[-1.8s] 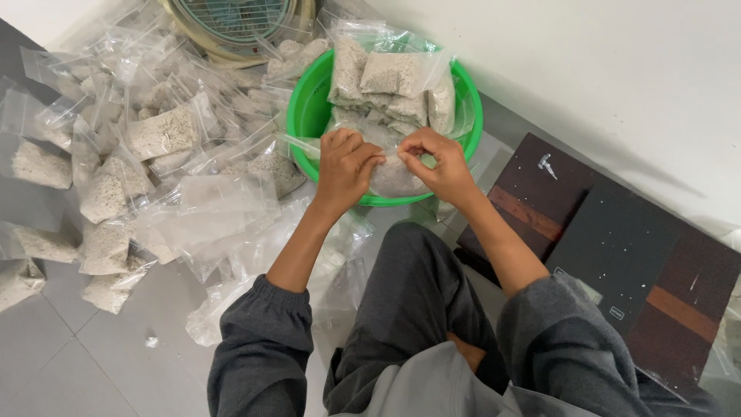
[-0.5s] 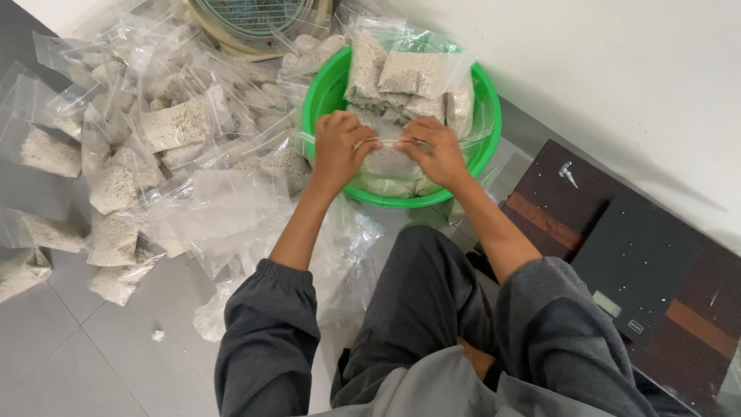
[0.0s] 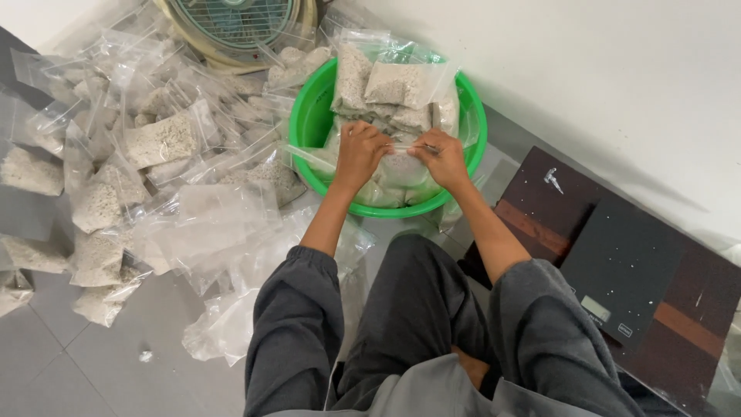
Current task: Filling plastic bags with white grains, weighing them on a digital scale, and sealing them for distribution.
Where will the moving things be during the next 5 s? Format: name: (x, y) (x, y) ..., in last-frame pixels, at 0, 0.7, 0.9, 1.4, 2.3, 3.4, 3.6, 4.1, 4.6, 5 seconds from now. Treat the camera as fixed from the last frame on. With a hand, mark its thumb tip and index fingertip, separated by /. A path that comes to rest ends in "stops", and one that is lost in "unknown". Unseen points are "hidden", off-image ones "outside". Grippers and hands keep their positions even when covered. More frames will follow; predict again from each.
open clear zip bag: hidden hidden hidden hidden (310, 235) (584, 207) (667, 244) outside outside outside
left hand: (393, 147)/(392, 144) (385, 153)/(394, 135) (389, 150)/(392, 133) (271, 227)/(271, 216) (312, 235)/(299, 203) (586, 254)/(565, 172) (660, 287)/(657, 199) outside outside outside
right hand: (408, 151)/(412, 147) (422, 160)/(427, 146) (433, 149)/(439, 135) (349, 207)/(345, 199) (340, 236)/(340, 231) (622, 223)/(650, 196) (703, 272)/outside outside outside outside

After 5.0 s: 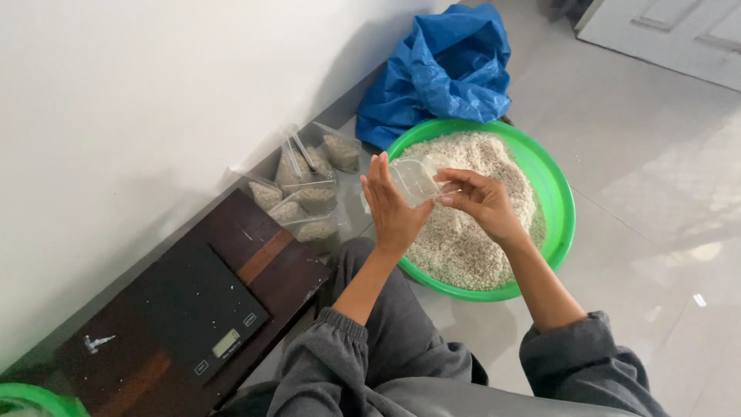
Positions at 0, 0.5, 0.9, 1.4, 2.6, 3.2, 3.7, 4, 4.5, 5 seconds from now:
open clear zip bag: (410, 185) (408, 191) (414, 189) (424, 188) (467, 184) (449, 184) (450, 188) (458, 189) (463, 190) (467, 188)
cream plastic rice spoon: (446, 184) (452, 175) (524, 202) (476, 199) (504, 171) (546, 223) (520, 220) (521, 193) (516, 171) (490, 171)
left hand: (437, 194)/(383, 157) (431, 208)/(384, 162) (433, 210)/(393, 163) (437, 211)/(410, 158) (472, 217)/(458, 148) (458, 213)/(431, 151) (456, 214)/(438, 155) (457, 218)/(447, 159) (460, 219)/(450, 155) (469, 215)/(451, 152)
right hand: (444, 202)/(445, 173) (472, 198)/(483, 199) (568, 209)/(564, 212) (488, 210)/(491, 212) (540, 174)/(538, 170) (591, 220)/(588, 220) (533, 224)/(534, 220) (566, 206)/(564, 199) (562, 171)/(562, 165) (527, 171)/(523, 177)

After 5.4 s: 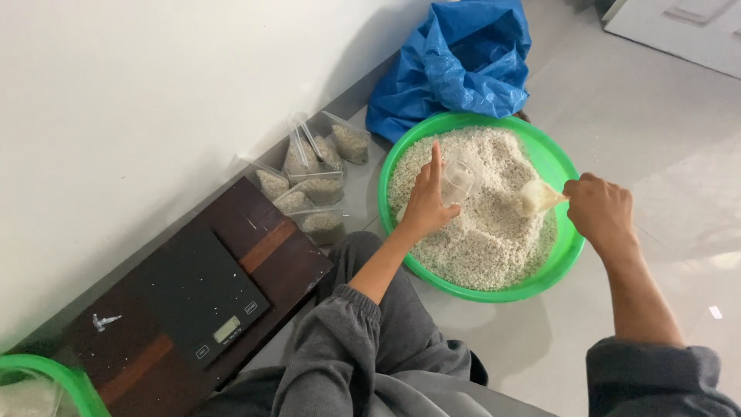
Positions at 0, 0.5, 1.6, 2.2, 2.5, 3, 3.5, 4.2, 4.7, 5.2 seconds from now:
open clear zip bag: (454, 183) (454, 183) (462, 183) (434, 174) (436, 177) (465, 178) (465, 182) (454, 181) (445, 171) (458, 162)
cream plastic rice spoon: (542, 197) (514, 207) (496, 158) (485, 184) (490, 185) (522, 157) (499, 165) (487, 216) stops
left hand: (459, 206)/(437, 143) (458, 206)/(438, 141) (462, 206)/(442, 143) (441, 198)/(401, 134) (442, 199)/(407, 136) (466, 202)/(442, 136) (470, 206)/(448, 140) (457, 202)/(429, 140) (441, 198)/(414, 128) (443, 158)/(443, 144)
right hand: (584, 201)/(568, 201) (537, 215)/(538, 210) (537, 169)/(539, 170) (507, 198)/(506, 193) (511, 197)/(514, 189) (578, 159)/(584, 154) (540, 175)/(541, 179) (470, 206)/(480, 193) (473, 159)/(472, 164) (507, 134)/(503, 137)

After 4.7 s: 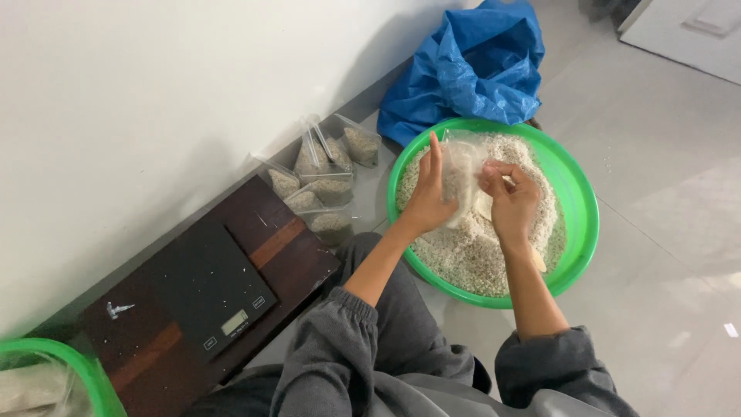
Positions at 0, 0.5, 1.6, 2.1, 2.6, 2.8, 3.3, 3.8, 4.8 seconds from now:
open clear zip bag: (462, 176) (475, 168) (177, 267) (160, 289) (164, 282) (166, 274) (178, 263) (193, 249) (217, 266)
left hand: (456, 203)/(432, 133) (460, 163)/(461, 150) (140, 274)/(103, 265) (119, 302)/(86, 294) (140, 293)/(95, 275) (138, 290)/(87, 271) (149, 280)/(94, 264) (175, 279)/(135, 263) (197, 295)/(164, 280)
right hand: (490, 165)/(490, 170) (526, 141)/(522, 144) (195, 212)/(199, 215) (178, 239)/(181, 239) (187, 254)/(177, 222) (191, 244)/(180, 211) (198, 230)/(189, 211) (215, 219)/(205, 211) (231, 240)/(234, 232)

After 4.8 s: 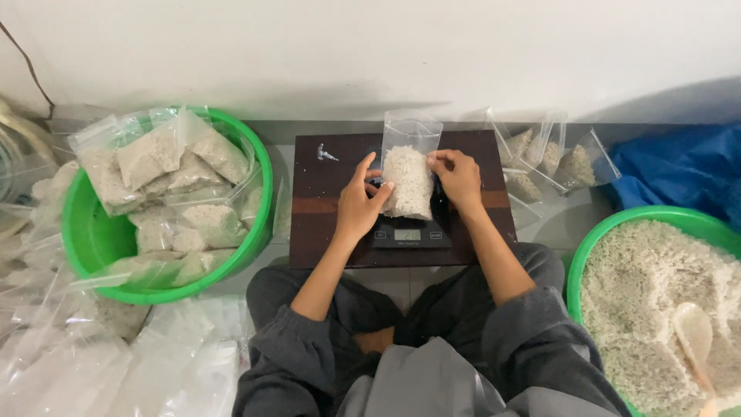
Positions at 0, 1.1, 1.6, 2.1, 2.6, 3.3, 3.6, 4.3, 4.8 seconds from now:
open clear zip bag: (409, 173) (409, 170) (409, 170) (409, 170) (409, 172) (414, 166) (428, 154) (622, 190) (639, 246)
left hand: (389, 183)/(372, 154) (347, 168)/(337, 148) (342, 165)/(332, 146) (363, 155)/(356, 140) (388, 145)/(384, 145) (388, 141)/(392, 138) (398, 142)/(405, 142) (594, 171)/(599, 173) (627, 222)/(629, 225)
right hand: (428, 161)/(432, 156) (478, 155)/(478, 148) (475, 157)/(476, 148) (463, 155)/(462, 149) (441, 150)/(447, 155) (447, 145)/(447, 150) (465, 149)/(465, 152) (668, 205)/(666, 204) (679, 263)/(681, 262)

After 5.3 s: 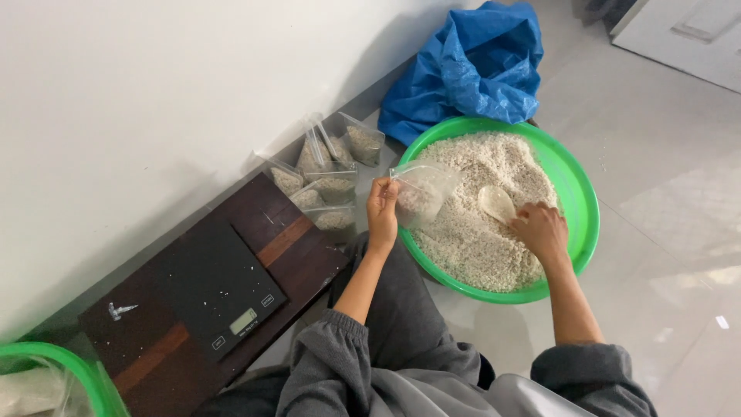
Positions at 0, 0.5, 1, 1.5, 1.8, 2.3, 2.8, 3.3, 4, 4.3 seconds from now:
open clear zip bag: (421, 195) (426, 196) (433, 194) (451, 203) (461, 205) (459, 210) (457, 210) (458, 206) (436, 183) (405, 182)
cream plastic rice spoon: (502, 208) (532, 170) (533, 176) (524, 132) (517, 150) (514, 160) (510, 164) (513, 165) (507, 179) (485, 205)
left hand: (395, 183)/(399, 184) (399, 184)/(403, 186) (404, 184)/(409, 185) (428, 177)/(432, 181) (441, 180)/(445, 184) (443, 183)/(446, 186) (440, 182)/(443, 188) (441, 180)/(445, 185) (402, 168)/(410, 169) (363, 166)/(372, 166)
right hand: (513, 223)/(521, 219) (560, 186)/(562, 183) (556, 190)/(557, 187) (568, 149)/(571, 144) (561, 161)/(565, 157) (559, 165)/(558, 163) (555, 169)/(553, 168) (560, 168)/(552, 172) (538, 198)/(537, 195) (455, 187)/(453, 174)

